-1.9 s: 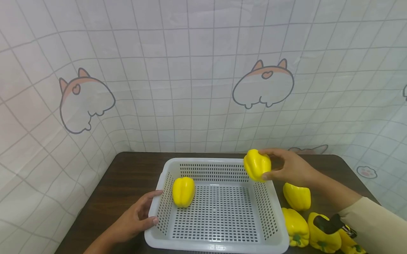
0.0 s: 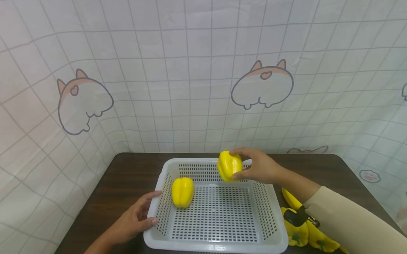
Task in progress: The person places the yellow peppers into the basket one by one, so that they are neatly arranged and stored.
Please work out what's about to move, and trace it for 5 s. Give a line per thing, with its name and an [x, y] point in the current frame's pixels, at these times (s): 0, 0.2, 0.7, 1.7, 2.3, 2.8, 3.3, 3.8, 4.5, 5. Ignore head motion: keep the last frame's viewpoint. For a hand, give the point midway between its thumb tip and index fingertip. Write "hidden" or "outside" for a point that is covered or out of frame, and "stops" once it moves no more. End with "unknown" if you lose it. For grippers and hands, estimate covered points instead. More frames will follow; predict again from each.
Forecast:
yellow bell pepper: [230, 166] [227, 166] [221, 168] [211, 176] [207, 184] [206, 188] [205, 187] [204, 188] stops
right hand: [230, 163] [228, 164] [221, 166] [210, 174] [206, 182] [204, 185] [203, 185] [203, 185] [204, 184] [208, 180]

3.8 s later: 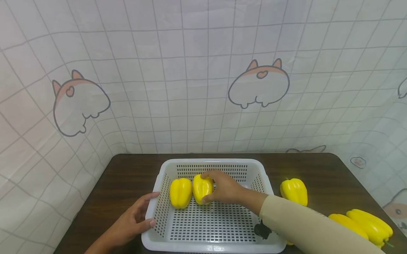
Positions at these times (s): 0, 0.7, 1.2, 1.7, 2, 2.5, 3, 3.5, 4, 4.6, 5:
right hand: [202, 186] [202, 185] [206, 180] [214, 171] [220, 168] [237, 163] [257, 159] [275, 165] [286, 174] [288, 183] [287, 181]

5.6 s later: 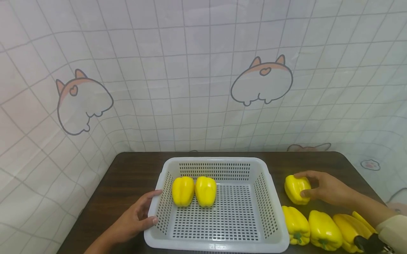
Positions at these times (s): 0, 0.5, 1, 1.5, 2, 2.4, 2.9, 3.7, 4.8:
yellow bell pepper: [298, 189] [301, 180] [298, 171] [292, 164] [280, 164] [268, 166] [253, 171] [241, 178] [231, 184]
right hand: [293, 183] [297, 174] [295, 165] [289, 158] [278, 158] [267, 160] [254, 166] [240, 173] [229, 179]

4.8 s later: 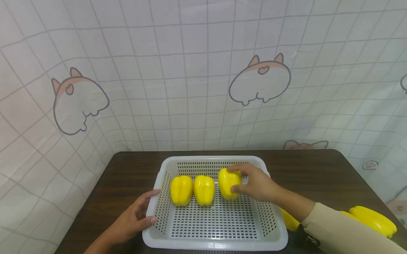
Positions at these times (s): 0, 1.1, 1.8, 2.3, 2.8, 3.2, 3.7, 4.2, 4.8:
yellow bell pepper: [230, 183] [227, 188] [226, 190] stops
right hand: [228, 177] [224, 182] [224, 183] [224, 183] [224, 183] [225, 181] [235, 177] [256, 175] [283, 181]

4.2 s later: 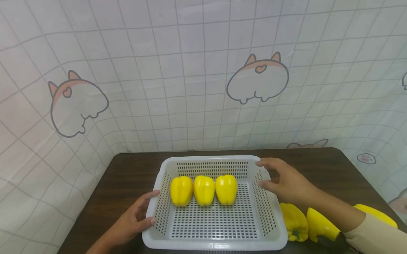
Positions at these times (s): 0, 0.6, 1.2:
right hand: [255, 173] [282, 178] [309, 176]

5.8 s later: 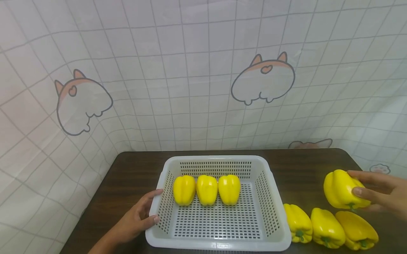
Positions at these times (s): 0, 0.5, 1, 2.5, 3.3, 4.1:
yellow bell pepper: [345, 190] [330, 190] [313, 191] [275, 198] [256, 204] [240, 207]
right hand: [345, 177] [330, 179] [313, 179] [274, 186] [254, 193] [238, 196]

